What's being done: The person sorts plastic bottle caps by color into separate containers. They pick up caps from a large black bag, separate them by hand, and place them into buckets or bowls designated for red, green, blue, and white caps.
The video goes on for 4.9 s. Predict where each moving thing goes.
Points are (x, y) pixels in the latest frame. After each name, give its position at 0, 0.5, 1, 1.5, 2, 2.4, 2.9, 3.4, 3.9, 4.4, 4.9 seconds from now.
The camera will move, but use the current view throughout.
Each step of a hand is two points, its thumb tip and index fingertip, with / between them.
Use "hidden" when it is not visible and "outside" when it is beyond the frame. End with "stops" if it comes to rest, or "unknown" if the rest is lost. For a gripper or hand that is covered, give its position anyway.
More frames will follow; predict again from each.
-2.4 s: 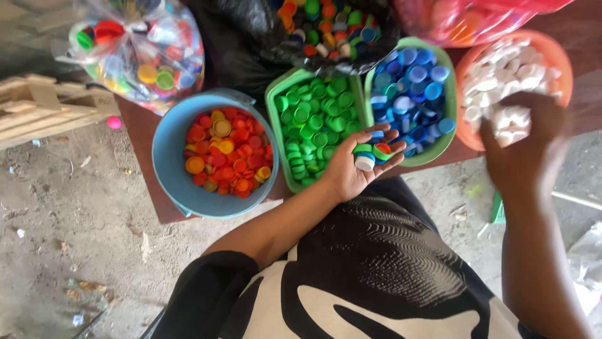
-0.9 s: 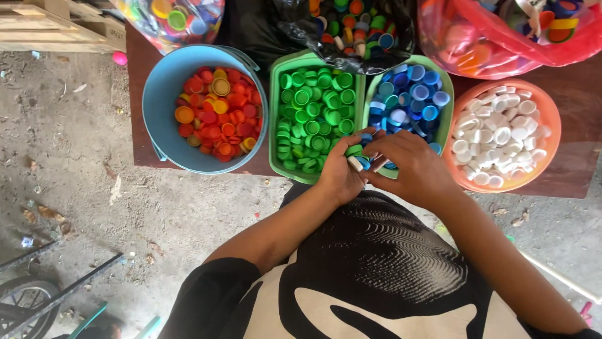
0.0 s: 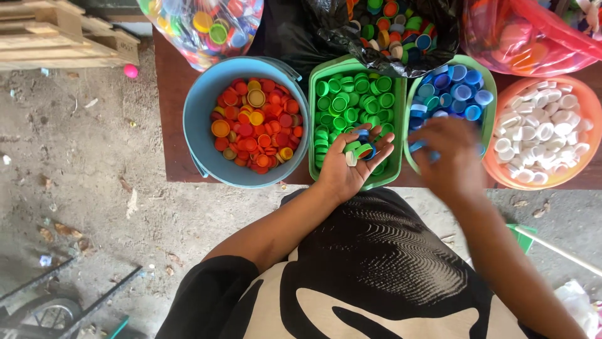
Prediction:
handful of mixed bottle caps: (360, 151) (369, 151) (377, 147) (390, 145) (396, 144) (395, 144) (408, 154) (461, 153) (448, 164) (440, 163) hidden
green bottle cap: (363, 150) (380, 151) (436, 142) (437, 104) hidden hidden hidden hidden hidden hidden hidden
green bottle cap: (352, 147) (362, 147) (367, 144) (379, 141) (387, 142) (392, 134) hidden hidden hidden hidden hidden
white bottle cap: (351, 158) (359, 158) (367, 155) (380, 153) (387, 154) (382, 149) (410, 156) hidden hidden hidden hidden
blue bottle cap: hidden hidden (382, 135) (395, 133) hidden hidden hidden (461, 142) (490, 126) hidden hidden
orange bottle cap: hidden hidden (380, 148) (393, 147) hidden hidden hidden (461, 159) (448, 167) (440, 164) (448, 153)
left hand: (356, 135)/(368, 127) (366, 135)/(382, 129) (373, 132)/(388, 125) (388, 130)/(403, 124) (384, 131)/(404, 131) (370, 128)/(397, 120) (377, 133)/(407, 126) (449, 143)/(470, 132) (444, 157)/(464, 145) (432, 157)/(453, 138) (436, 156)/(447, 127)
right hand: (420, 152)/(415, 138) (370, 161)/(381, 143) (440, 153)/(436, 134) (468, 127)/(465, 101) (403, 147)/(405, 134) (399, 138)/(398, 124) (418, 170)/(408, 155) (558, 152)/(553, 138) (494, 132)/(491, 120) (468, 144)/(467, 128) (444, 163)/(447, 145)

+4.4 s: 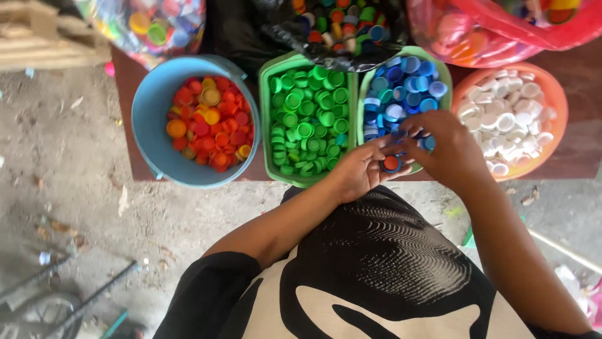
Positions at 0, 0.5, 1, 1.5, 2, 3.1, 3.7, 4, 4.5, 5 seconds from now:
orange bottle cap: (391, 163) (397, 152) (404, 139) (433, 154) (396, 137) hidden hidden hidden hidden hidden
handful of mixed bottle caps: hidden hidden hidden hidden hidden hidden hidden hidden (351, 27) (364, 3)
left hand: (382, 156)/(405, 136) (389, 155)/(403, 124) (374, 124)/(389, 117) (363, 114)/(379, 113) (341, 116)/(355, 112) (317, 136)/(330, 132) (260, 130)/(278, 119) (262, 121)/(277, 110) (270, 121)/(287, 112) (273, 117)/(290, 109)
right hand: (410, 143)/(407, 127) (393, 162)/(398, 144) (389, 145)/(387, 136) (448, 130)/(446, 135) (406, 128)/(397, 116) (376, 152)/(387, 153) (335, 48)/outside (336, 62)/(345, 18) (358, 50)/(342, 36) (352, 21)/(354, 6)

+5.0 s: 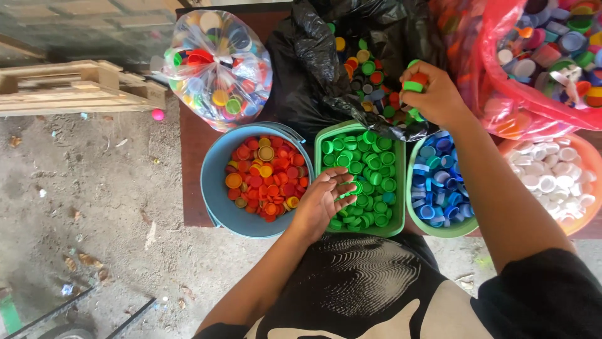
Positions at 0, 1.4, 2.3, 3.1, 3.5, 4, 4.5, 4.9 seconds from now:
handful of mixed bottle caps: (414, 85) (346, 195) (365, 201) (358, 201) (360, 203) (374, 211) (392, 207) (405, 206)
white bottle cap: hidden hidden (378, 202) (362, 207) (373, 212) (375, 209) (390, 209) (403, 209)
dark blue bottle cap: hidden hidden (374, 218) (365, 220) (370, 222) (381, 235) (423, 237) hidden
green bottle cap: hidden (362, 200) (364, 217) (357, 218) (360, 219) (371, 227) (382, 225) (394, 221)
left hand: (333, 181)/(345, 172) (332, 173)/(353, 159) (348, 179)/(373, 170) (345, 178)/(368, 172) (348, 180)/(372, 173) (365, 187)/(390, 181) (381, 189)/(403, 182) (392, 189)/(411, 179)
right hand: (401, 97)/(404, 85) (337, 207)/(343, 187) (378, 218)/(372, 190) (361, 221)/(365, 199) (367, 227)/(367, 202) (384, 243)/(393, 225) (422, 255)/(431, 240) (423, 263)/(421, 243)

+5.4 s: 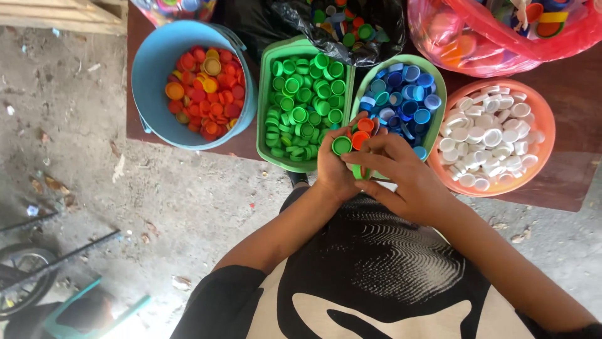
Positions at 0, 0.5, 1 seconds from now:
handful of mixed bottle caps: (357, 141) (352, 140) (336, 147)
green bottle cap: (357, 170) (359, 153) (323, 112)
left hand: (342, 127)/(366, 114) (336, 128)/(359, 113) (321, 128)/(343, 121)
right hand: (360, 188)/(349, 161) (353, 172)/(353, 149) (325, 153)/(317, 133)

